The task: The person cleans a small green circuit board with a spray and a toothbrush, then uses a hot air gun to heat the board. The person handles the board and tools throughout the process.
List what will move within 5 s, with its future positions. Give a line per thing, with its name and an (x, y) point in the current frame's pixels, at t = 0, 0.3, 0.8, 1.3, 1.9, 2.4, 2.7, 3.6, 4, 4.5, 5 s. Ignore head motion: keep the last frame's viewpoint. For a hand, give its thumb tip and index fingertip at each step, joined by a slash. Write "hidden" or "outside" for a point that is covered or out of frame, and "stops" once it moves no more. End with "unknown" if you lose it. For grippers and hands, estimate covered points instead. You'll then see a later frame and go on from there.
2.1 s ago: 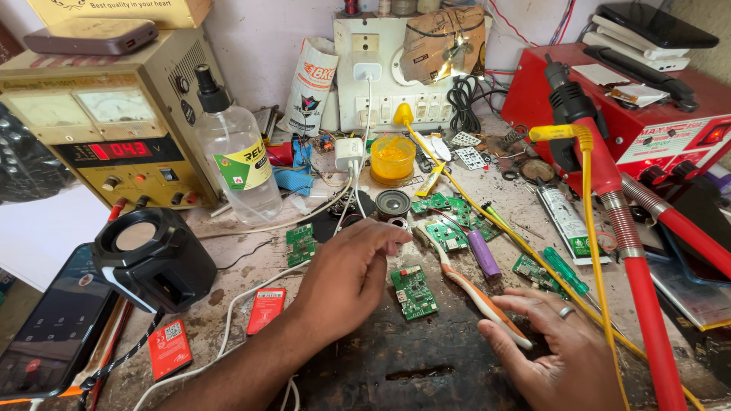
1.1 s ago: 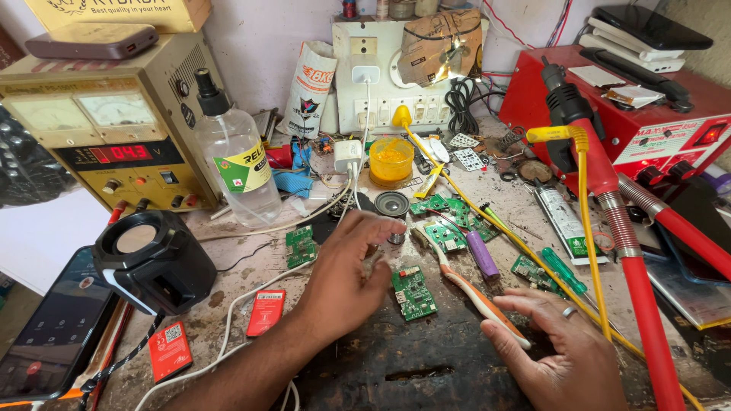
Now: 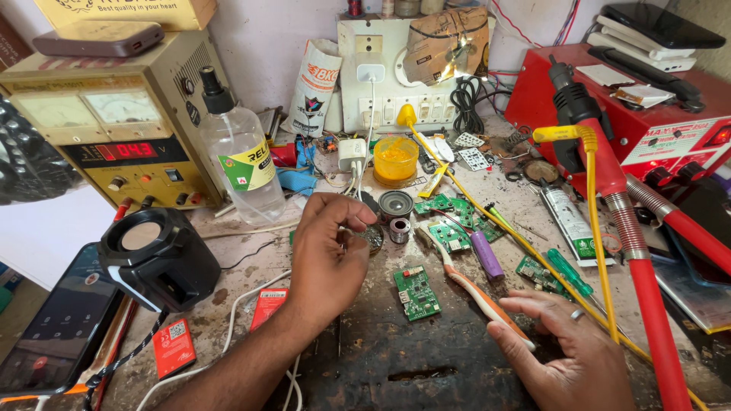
small green circuit board with USB port: (417, 293) (417, 293) (417, 293) (417, 293) (413, 289) (424, 280) (431, 283) (426, 275) (429, 264) (424, 277) (446, 295)
left hand: (352, 241)/(367, 221) (338, 222)/(354, 209) (432, 322)/(407, 234) (426, 329)/(409, 233) (416, 317)/(413, 221) (429, 312)/(426, 216) (429, 317)/(430, 220) (430, 303)/(417, 251) (428, 292)/(425, 242) (429, 307)/(422, 246) (443, 337)/(446, 255)
right hand: (490, 327)/(508, 303) (493, 327)/(505, 299) (492, 327)/(507, 304) (525, 326)/(516, 302) (567, 301)/(541, 287) (561, 306)/(535, 303) (514, 323)/(489, 325) (467, 343)/(454, 321) (455, 345)/(448, 316) (453, 348)/(449, 319) (460, 340)/(473, 315)

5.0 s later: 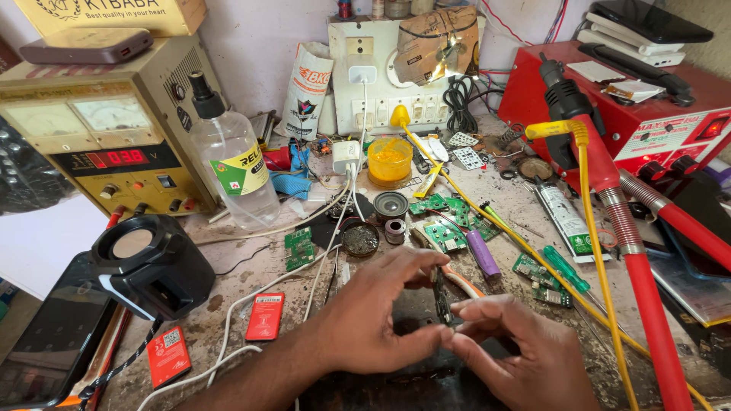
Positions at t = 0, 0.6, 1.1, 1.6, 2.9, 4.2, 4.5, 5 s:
small green circuit board with USB port: (441, 297) (456, 298) (457, 302) (453, 305) (450, 309) (439, 274) (443, 294) (438, 306)
left hand: (439, 339)/(440, 257) (444, 344)/(456, 256) (417, 315)/(446, 254) (434, 303)/(446, 280) (432, 297)/(452, 278) (434, 326)/(429, 236) (441, 347)/(438, 254) (435, 352)/(439, 266)
right hand: (457, 342)/(469, 317) (454, 340)/(496, 265) (450, 340)/(505, 261) (446, 342)/(498, 261) (443, 350)/(491, 265) (455, 332)/(479, 287) (462, 332)/(474, 308) (459, 341)/(463, 319)

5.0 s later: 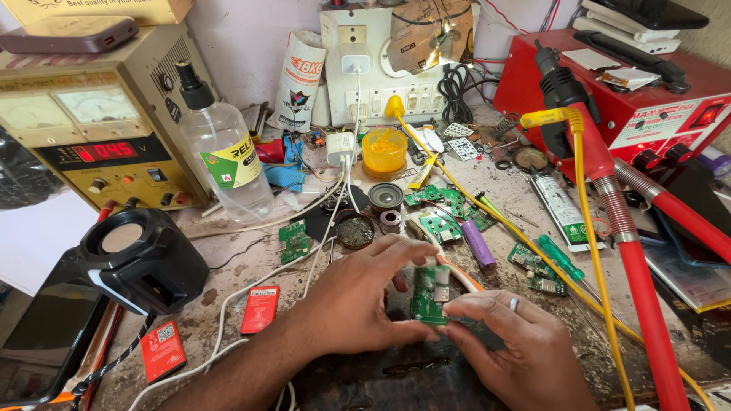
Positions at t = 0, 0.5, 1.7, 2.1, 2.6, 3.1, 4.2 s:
small green circuit board with USB port: (431, 295) (425, 323) (396, 243) (403, 247) (404, 247) (394, 239) (400, 255)
left hand: (428, 340)/(431, 255) (422, 379)/(425, 306) (419, 274)/(399, 214) (421, 281)/(406, 218) (423, 283)/(403, 214) (419, 271)/(389, 206) (423, 297)/(402, 222)
right hand: (452, 329)/(456, 308) (451, 335)/(447, 321) (487, 306)/(502, 287) (515, 329)/(526, 321) (513, 328)/(521, 325) (460, 331)/(477, 319) (458, 324)/(470, 297)

